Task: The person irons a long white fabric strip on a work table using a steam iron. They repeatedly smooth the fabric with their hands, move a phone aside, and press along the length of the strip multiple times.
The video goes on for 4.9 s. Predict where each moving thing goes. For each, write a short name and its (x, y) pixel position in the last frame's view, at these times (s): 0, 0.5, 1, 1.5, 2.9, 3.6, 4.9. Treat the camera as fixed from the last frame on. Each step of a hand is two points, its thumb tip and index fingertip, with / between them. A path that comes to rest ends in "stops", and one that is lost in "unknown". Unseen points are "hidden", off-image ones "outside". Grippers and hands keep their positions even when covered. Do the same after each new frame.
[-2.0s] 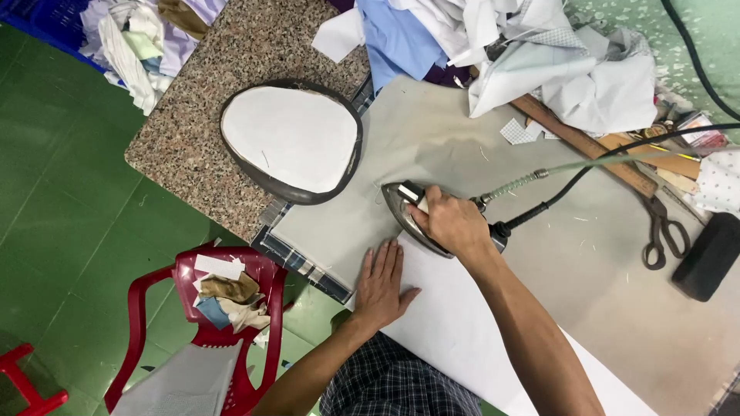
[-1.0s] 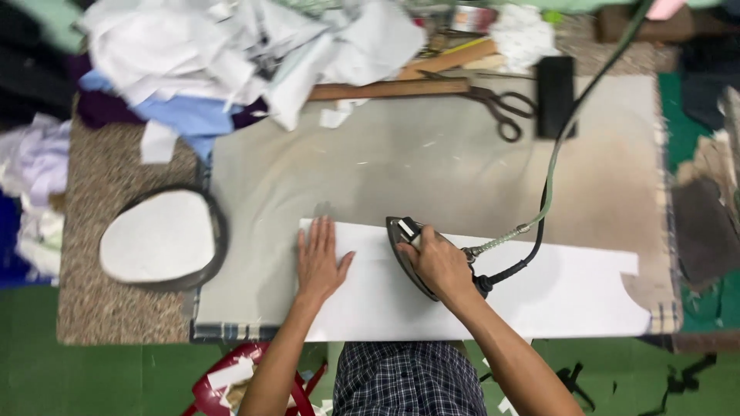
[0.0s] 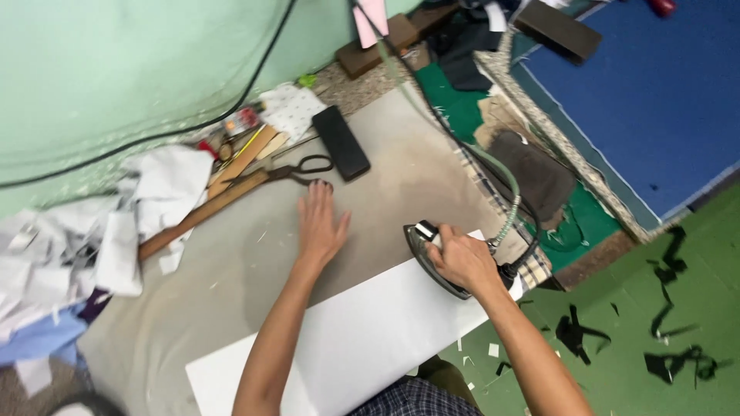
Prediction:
steam iron: (445, 259) (443, 257) (447, 256) (449, 254) (445, 191) (340, 339) (290, 363)
black phone-shaped block: (341, 143) (355, 165) (363, 254) (378, 318) (302, 373) outside outside
left hand: (350, 211)/(329, 186) (387, 195)/(369, 178) (360, 278)/(358, 247) (381, 339)/(383, 307) (325, 381)/(296, 378) outside outside
right hand: (425, 245)/(441, 239) (423, 246)/(442, 243) (427, 250)/(446, 246) (428, 250)/(448, 237) (471, 192)/(441, 161) (318, 374)/(316, 343) (251, 397)/(267, 370)

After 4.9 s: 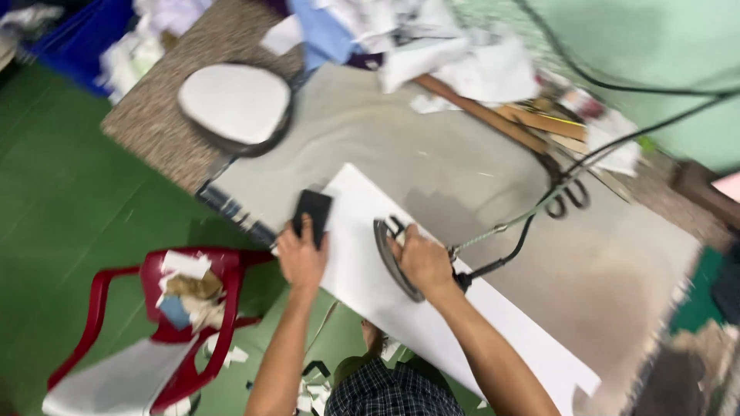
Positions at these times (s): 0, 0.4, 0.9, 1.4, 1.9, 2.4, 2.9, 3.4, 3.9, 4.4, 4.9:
steam iron: (405, 259) (529, 359) outside outside (693, 415) (693, 415) (693, 415) (693, 415) (695, 413) (653, 372) (342, 254)
long white fabric piece: (434, 295) (434, 295) (434, 295) (434, 295) (438, 305) (434, 297) (400, 289) (394, 282) stops
black phone-shaped block: (310, 220) (384, 257) (569, 366) (591, 303) (597, 303) (597, 303) (597, 303) (597, 303) (582, 302) (448, 355) (363, 328)
left hand: (324, 237)/(306, 216) (383, 277)/(400, 249) (562, 384)/(592, 366) (589, 324)/(605, 298) (441, 274)/(438, 242) (343, 245)/(337, 214) (318, 247)/(311, 212) (501, 323)/(504, 292) (579, 325)/(593, 297) (459, 379)/(451, 344) (366, 352)/(363, 320)
right hand: (387, 244)/(407, 245) (534, 346)/(548, 353) outside outside (556, 394)/(583, 374) (471, 348)/(501, 335) (432, 350)/(459, 330) (617, 405)/(634, 393) outside (659, 370)/(670, 352) (313, 259)/(328, 234)

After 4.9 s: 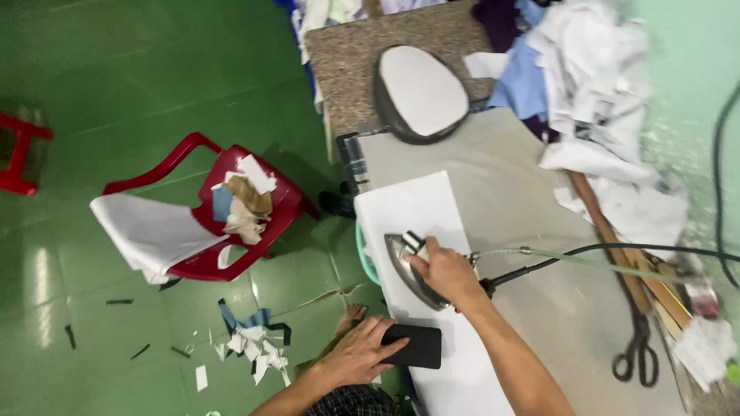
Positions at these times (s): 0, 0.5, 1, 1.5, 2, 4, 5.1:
steam iron: (425, 270) (441, 199) (490, 344) outside outside outside outside
black phone-shaped block: (402, 344) (376, 262) (425, 224) stops
left hand: (392, 366)/(409, 338) (375, 280)/(378, 249) (435, 257)/(445, 237) outside outside unknown
right hand: (408, 258)/(428, 247) (436, 169)/(460, 178) (491, 330)/(507, 330) outside outside/(531, 411) outside outside

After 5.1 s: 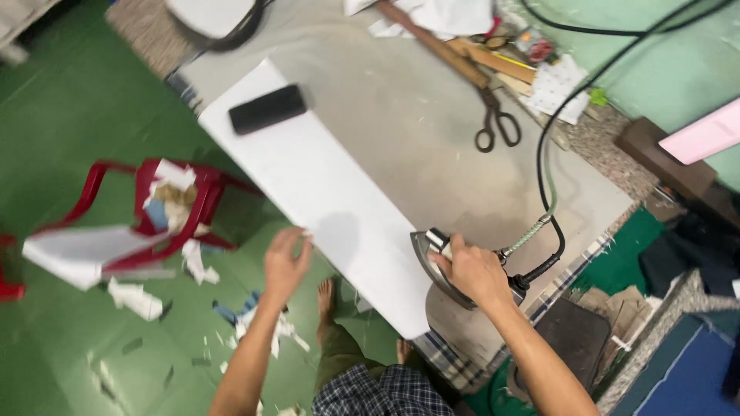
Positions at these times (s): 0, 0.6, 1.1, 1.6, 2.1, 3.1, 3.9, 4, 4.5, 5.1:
steam iron: (456, 268) (455, 265) (500, 250) (523, 237) (525, 241) (525, 241) (524, 236) (522, 233) (531, 233) (531, 233)
long white fabric piece: (324, 202) (324, 202) (324, 202) (324, 202) (325, 196) (316, 189) (323, 172) (323, 172) (318, 181) (316, 183)
black phone-shaped block: (267, 109) (280, 117) (401, 251) (409, 175) (397, 124) stops
left hand: (310, 239)/(306, 232) (281, 134)/(273, 100) (386, 264)/(414, 238) (396, 191)/(414, 162) (364, 219)/(377, 191) (299, 129)/(304, 101) (340, 192)/(352, 178) (375, 219)/(386, 206) (427, 284)/(427, 257) (433, 283)/(437, 259)
right hand: (433, 258)/(456, 258) (445, 264)/(461, 258) (499, 233)/(521, 233) (531, 279)/(554, 243) (393, 255)/(426, 243) (380, 242)/(405, 238) (527, 213)/(559, 204) (523, 211)/(560, 203) (447, 275)/(452, 271) (447, 286)/(446, 284)

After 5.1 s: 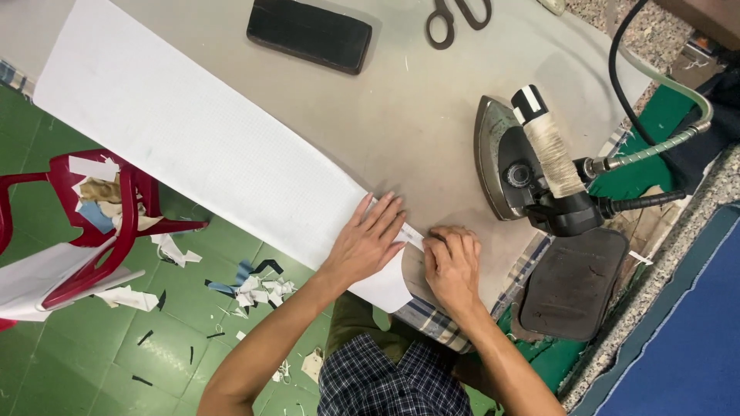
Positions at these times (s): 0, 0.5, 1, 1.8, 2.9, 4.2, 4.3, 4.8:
steam iron: (527, 164) (527, 164) (519, 160) (486, 233) (489, 286) (469, 263) (467, 262) (458, 256)
long white fabric piece: (220, 156) (224, 170) (215, 162) stops
left hand: (408, 244)/(408, 214) (407, 266)/(411, 226) (403, 261)/(410, 226) (405, 264)/(411, 230) (418, 280)/(419, 230) (363, 226)/(356, 181) (356, 224)/(351, 181) (352, 224)/(348, 182)
right hand: (426, 243)/(425, 242) (539, 166)/(549, 146) (513, 140)/(550, 129) (477, 234)/(505, 217) (473, 306)/(500, 270) (455, 279)/(476, 252) (453, 278)/(474, 250) (445, 272)/(465, 240)

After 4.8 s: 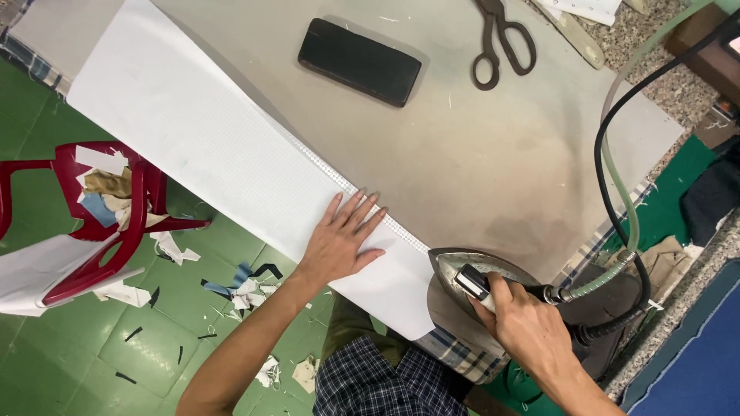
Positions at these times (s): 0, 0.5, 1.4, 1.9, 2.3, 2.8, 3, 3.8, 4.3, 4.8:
steam iron: (486, 289) (460, 265) (443, 257) (443, 255) (443, 255) (441, 248) (429, 242) (367, 198) (371, 193) (367, 186)
left hand: (386, 250)/(386, 209) (386, 248)/(385, 208) (316, 193)/(314, 157) (341, 203)/(336, 159) (329, 204)/(330, 165) (317, 187)/(317, 153) (318, 186)/(317, 151) (319, 188)/(316, 154) (334, 113)/(334, 68) (353, 97)/(366, 47)
right hand: (474, 305)/(495, 275) (445, 276)/(468, 252) (458, 308)/(465, 281) (479, 321)/(478, 284) (479, 311)/(474, 268) (427, 264)/(453, 236) (414, 254)/(444, 234) (345, 199)/(379, 186) (343, 196)/(377, 183) (335, 187)/(358, 168)

